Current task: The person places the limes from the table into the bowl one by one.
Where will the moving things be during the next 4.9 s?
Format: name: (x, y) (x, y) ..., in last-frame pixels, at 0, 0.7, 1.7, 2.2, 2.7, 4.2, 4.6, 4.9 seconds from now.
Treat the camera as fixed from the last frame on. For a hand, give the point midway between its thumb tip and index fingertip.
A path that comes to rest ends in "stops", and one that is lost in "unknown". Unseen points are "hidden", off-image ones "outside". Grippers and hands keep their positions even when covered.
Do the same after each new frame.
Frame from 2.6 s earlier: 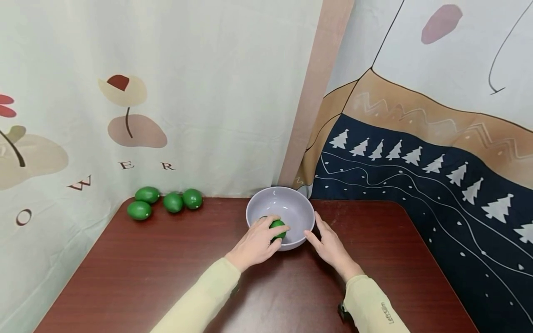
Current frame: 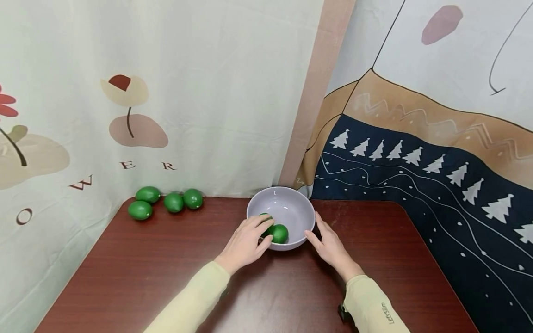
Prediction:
left hand: (265, 229) (257, 225) (246, 220) (239, 217) (231, 214) (201, 204) (195, 203) (192, 203)

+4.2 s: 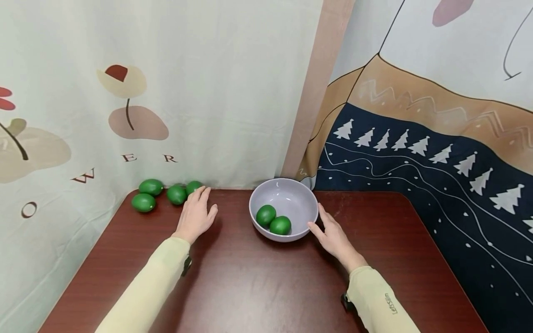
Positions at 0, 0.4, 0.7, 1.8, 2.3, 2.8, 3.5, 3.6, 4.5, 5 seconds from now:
green lime: (195, 189) (195, 189) (195, 189) (195, 189) (197, 192) (201, 194) (204, 198) (205, 199) (207, 201) (210, 202)

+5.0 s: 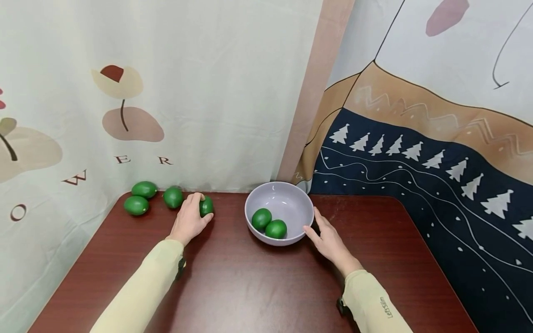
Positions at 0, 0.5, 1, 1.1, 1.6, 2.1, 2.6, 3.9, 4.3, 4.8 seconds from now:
green lime: (205, 205) (210, 204) (214, 200) (215, 200) (219, 198) (223, 197) (227, 197) (241, 194) (246, 195) (250, 196)
left hand: (200, 208) (205, 206) (209, 203) (210, 203) (215, 201) (218, 199) (223, 198) (237, 195) (241, 195) (245, 197)

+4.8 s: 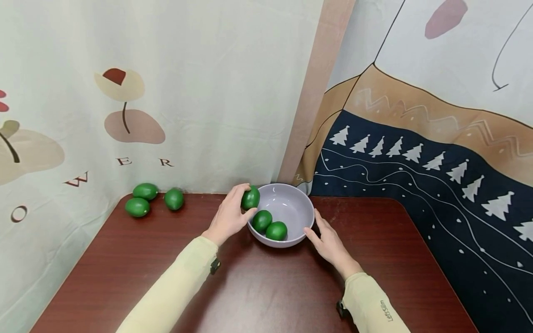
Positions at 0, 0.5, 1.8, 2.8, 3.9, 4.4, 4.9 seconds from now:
green lime: (251, 198) (254, 201) (260, 204) (262, 208) stops
left hand: (246, 198) (250, 203) (255, 205) (256, 208) (257, 212) stops

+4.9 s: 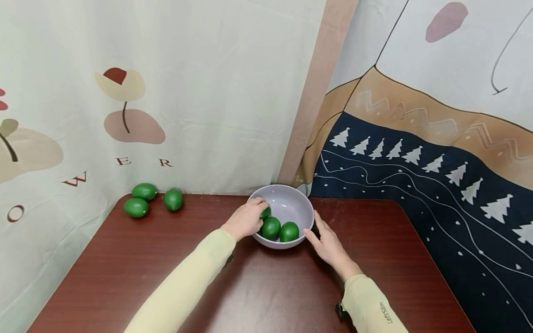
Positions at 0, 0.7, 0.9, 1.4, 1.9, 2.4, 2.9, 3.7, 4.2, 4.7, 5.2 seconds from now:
left hand: (257, 214) (251, 208) (247, 207) (231, 205) (214, 205) (201, 207) (190, 207) (174, 204) (169, 200) stops

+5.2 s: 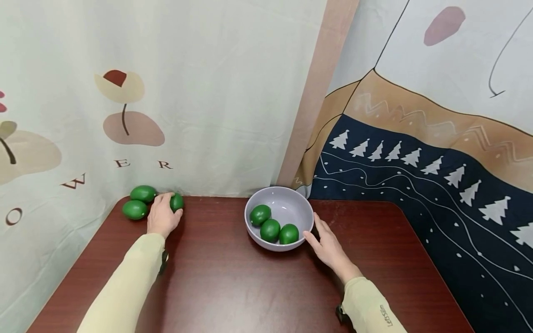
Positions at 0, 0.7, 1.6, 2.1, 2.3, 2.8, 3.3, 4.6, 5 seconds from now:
green lime: (175, 202) (179, 205) (182, 212) (183, 214) (185, 215) (190, 219) (195, 221) (207, 222) (210, 220)
left hand: (169, 202) (172, 205) (175, 211) (178, 213) (179, 215) (184, 217) (190, 221) (202, 221) (206, 218)

